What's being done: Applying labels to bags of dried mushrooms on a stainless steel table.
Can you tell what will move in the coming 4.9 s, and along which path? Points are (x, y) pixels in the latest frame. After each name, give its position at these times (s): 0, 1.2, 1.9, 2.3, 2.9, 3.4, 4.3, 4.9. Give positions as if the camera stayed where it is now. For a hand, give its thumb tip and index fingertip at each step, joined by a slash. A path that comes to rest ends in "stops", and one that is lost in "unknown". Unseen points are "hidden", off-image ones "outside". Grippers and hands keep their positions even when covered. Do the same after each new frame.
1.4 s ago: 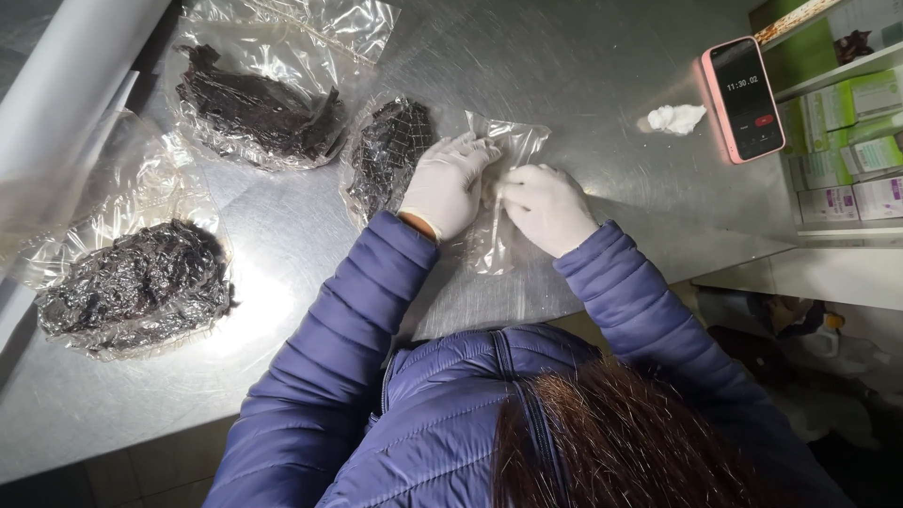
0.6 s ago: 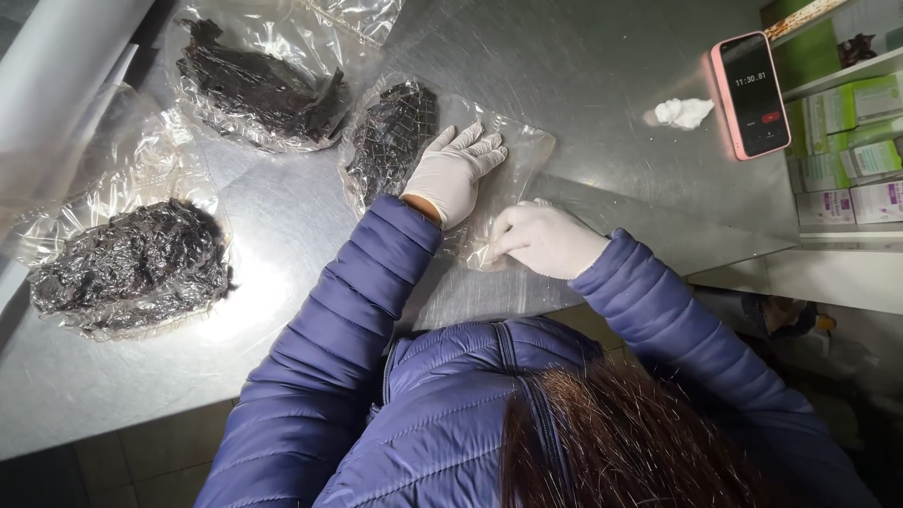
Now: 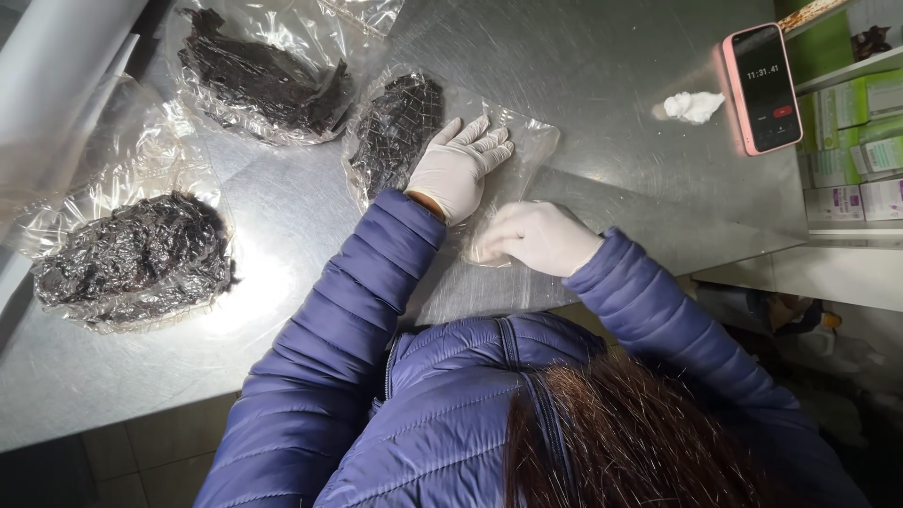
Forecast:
clear bag of dried mushrooms: (405, 138) (428, 151) (430, 153) (431, 153) (429, 151) (426, 152) (449, 16) (438, 164)
crumpled white tissue: (484, 251) (557, 229) (512, 237) (523, 209) (571, 146) (557, 109) (616, 52) (543, 255)
left hand: (474, 167)/(508, 147) (517, 237)/(497, 213) (493, 217)/(483, 213) (494, 215)/(487, 208) (499, 217)/(493, 217) (395, 114)/(358, 75) (354, 37)/(342, 38) (337, 213)/(356, 183)
right hand: (496, 255)/(483, 257) (572, 233)/(562, 223) (519, 252)/(510, 244) (545, 216)/(537, 202) (573, 152)/(578, 156) (568, 105)/(561, 107) (639, 46)/(630, 45) (550, 265)/(549, 275)

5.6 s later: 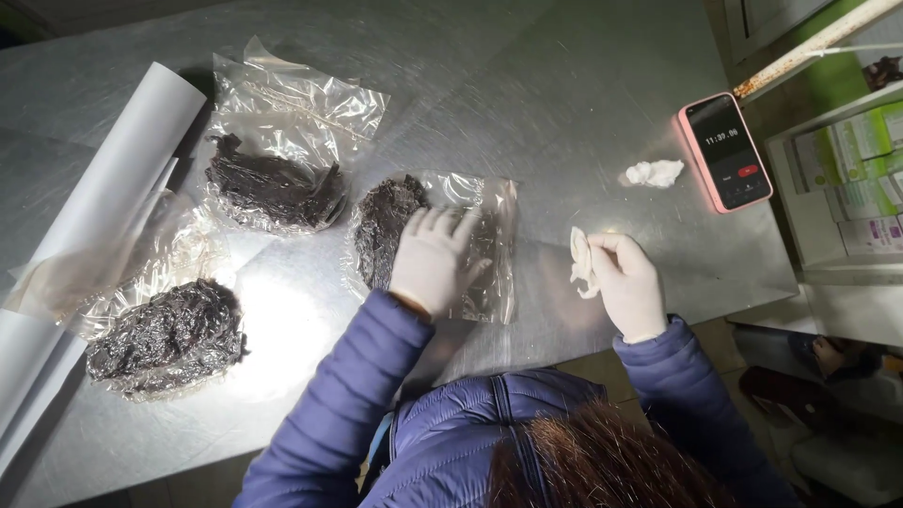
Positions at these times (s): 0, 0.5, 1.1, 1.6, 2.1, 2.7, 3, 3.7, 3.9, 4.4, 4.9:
clear bag of dried mushrooms: (395, 226) (391, 215) (395, 211) (405, 209) (408, 210) (410, 207) (411, 235) (403, 233) (405, 230) (405, 230) (396, 231)
crumpled white tissue: (581, 262) (506, 189) (519, 166) (505, 218) (498, 261) (527, 260) (594, 244) (541, 220) (509, 220) (510, 194) (494, 202)
left hand: (487, 261)/(471, 203) (490, 292)/(447, 208) (492, 288)/(456, 210) (446, 258)/(449, 219) (448, 261)/(454, 217) (444, 262)/(454, 220) (490, 241)/(475, 235) (502, 208)/(503, 216) (497, 200)/(503, 214) (495, 201)/(497, 209) (507, 247)/(462, 189)
right hand: (592, 250)/(584, 245) (513, 201)/(505, 186) (527, 179)/(528, 169) (517, 220)/(519, 212) (498, 265)/(517, 281) (531, 267)/(547, 277) (593, 240)/(604, 239) (547, 218)/(545, 212) (516, 227)/(513, 216) (515, 201)/(514, 200) (494, 223)/(489, 199)

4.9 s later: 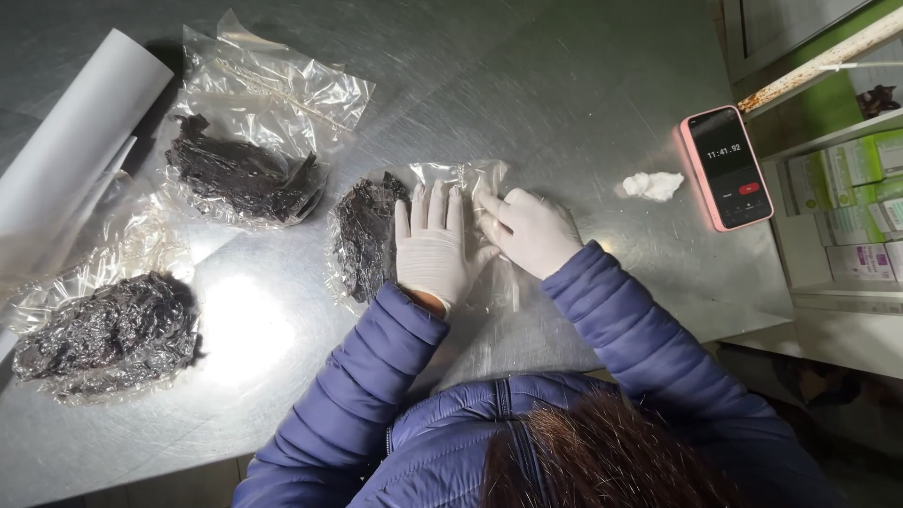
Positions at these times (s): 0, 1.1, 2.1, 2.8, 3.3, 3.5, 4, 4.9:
crumpled white tissue: (484, 200) (496, 187) (513, 191) (485, 230) (468, 276) (467, 264) (462, 288) (501, 306)
left hand: (496, 246)/(451, 186) (501, 256)/(436, 185) (482, 194)/(481, 194) (473, 183)/(469, 178) (474, 204)/(477, 184) (493, 229)/(478, 185) stops
right hand: (484, 221)/(479, 197) (511, 182)/(507, 166) (514, 183)/(515, 167) (495, 237)/(498, 237) (501, 287)/(479, 283) (505, 311)/(487, 267) (481, 343)/(473, 290) (530, 323)/(517, 315)

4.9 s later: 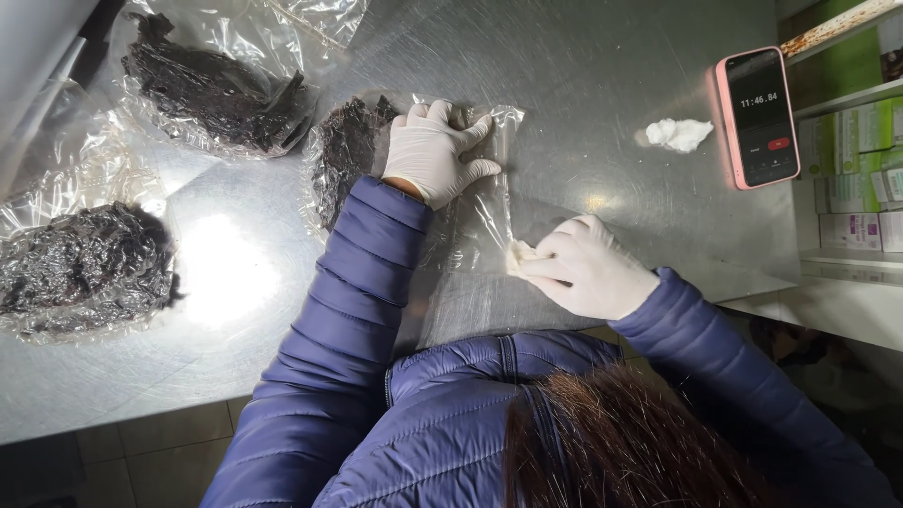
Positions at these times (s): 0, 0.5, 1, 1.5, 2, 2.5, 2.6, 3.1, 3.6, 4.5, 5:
clear bag of dried mushrooms: (370, 155) (395, 175) (397, 188) (389, 188) (398, 192) (411, 182) (407, 188) (415, 220) (353, 251) (417, 193) (375, 286)
crumpled white tissue: (519, 257) (542, 156) (484, 154) (434, 170) (479, 75) (561, 92) (571, 114) stops
clear bag of dried mushrooms: (82, 250) (82, 250) (82, 250) (82, 250) (82, 250) (82, 250) (82, 250) (82, 250) (82, 250) (205, 219) (183, 238)
clear bag of dried mushrooms: hidden hidden hidden hidden hidden hidden hidden hidden hidden (221, 301) (186, 324)
left hand: (497, 174)/(486, 121) (453, 226)/(423, 225) (477, 297)/(487, 274) (478, 304)/(487, 277) (479, 308)/(491, 275) (490, 275)/(485, 259) (489, 263)/(482, 255) (379, 201)/(395, 203) (193, 228)/(215, 228) (220, 268)/(132, 252) (196, 290)/(131, 225)
right hand: (535, 279)/(521, 271) (536, 192)/(526, 167) (498, 161)/(485, 154) (461, 173)/(449, 170) (499, 86)/(491, 93) (588, 116)/(597, 81) (573, 144)/(590, 88) (506, 206)/(543, 110) (460, 192)/(459, 187) (505, 167)/(499, 140) (486, 167)/(523, 110)

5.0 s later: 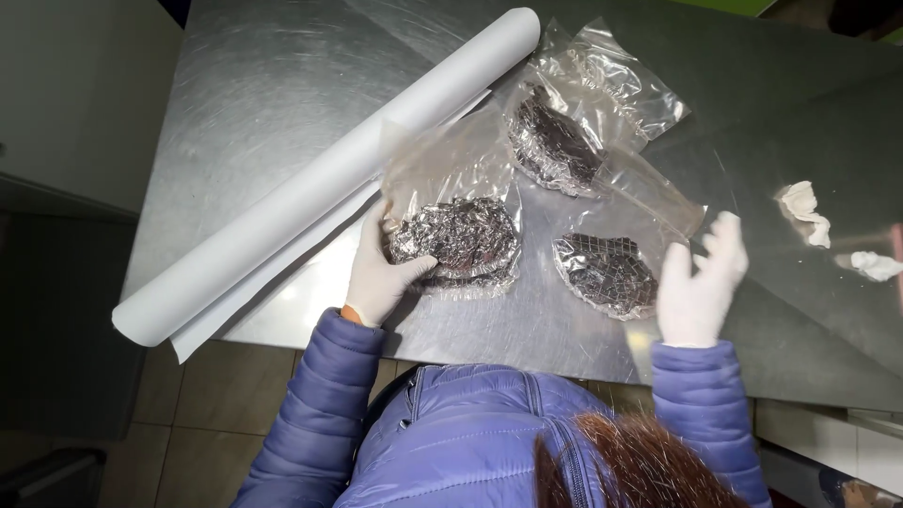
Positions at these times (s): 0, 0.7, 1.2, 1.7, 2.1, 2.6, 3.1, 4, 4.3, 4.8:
clear bag of dried mushrooms: (451, 219) (469, 238) (651, 233) (644, 273) stops
clear bag of dried mushrooms: (463, 277) (465, 291) (450, 246) (489, 275) (490, 285) stops
white roll of label stickers: (332, 176) (332, 176) (332, 176) (332, 176) (325, 228) (232, 202) (234, 175) (216, 164) (237, 153) (219, 148)
left hand: (433, 260)/(391, 197) (431, 280)/(413, 217) (379, 230)/(402, 225) (436, 238)/(413, 211) (326, 229)/(327, 221) (294, 232)/(294, 224) (311, 215)/(316, 196) (351, 244)/(297, 146) (350, 245)/(316, 180) (319, 202)/(321, 193)
right hand: (678, 251)/(732, 218) (529, 225)/(531, 216) (672, 254)/(687, 230) (724, 252)/(727, 238) (638, 222)/(631, 195) (343, 292)/(329, 242) (344, 286)/(341, 260) (354, 221)/(346, 220) (362, 241)/(366, 241) (345, 239)/(325, 228)

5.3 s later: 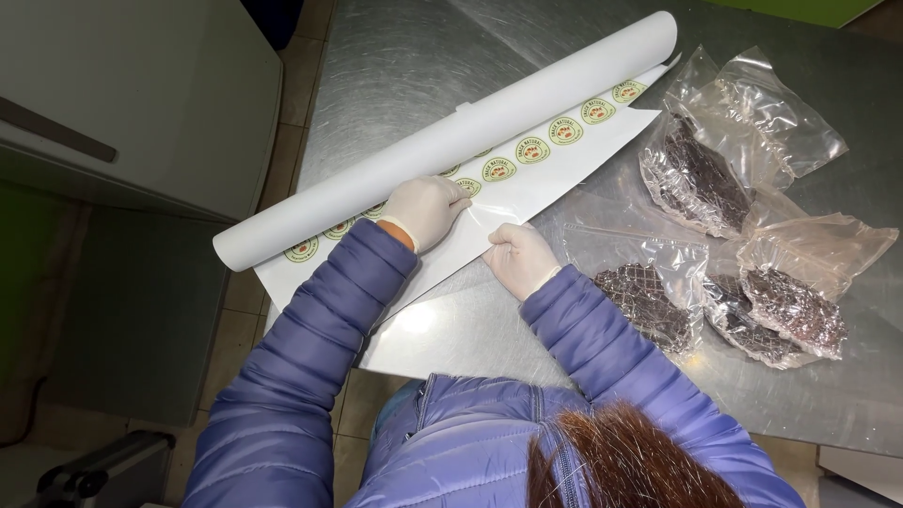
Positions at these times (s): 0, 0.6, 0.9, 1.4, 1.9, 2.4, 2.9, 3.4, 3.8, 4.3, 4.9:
clear bag of dried mushrooms: (643, 291) (643, 291) (643, 291) (643, 291) (643, 291) (576, 274) (573, 293) (570, 294) (570, 293) (570, 293) (588, 272)
white roll of label stickers: (451, 143) (453, 139) (451, 133) (470, 145) stops
round green paw-print sticker: (467, 188) (455, 170) (433, 172) (505, 196) (589, 208) (627, 230) (572, 249) (560, 246) (562, 246) (560, 245) (553, 233)
left hand: (468, 204)/(466, 198) (459, 176)/(455, 179) (435, 148)/(439, 156) (486, 222)/(490, 204) (526, 252)/(536, 234) (530, 210)/(532, 221) (533, 207)/(564, 214) (538, 205)/(571, 213) (540, 205)/(573, 211) (556, 226)/(565, 214) (544, 214)/(553, 200)
right hand: (489, 240)/(471, 232) (492, 244)/(483, 245) (495, 237)/(476, 225) (556, 221)/(541, 224) (613, 207)/(620, 191) (641, 231)/(653, 216) (593, 245)/(602, 235) (580, 247)/(595, 236) (579, 245)/(595, 237) (607, 238)/(601, 233) (662, 243)/(653, 237)

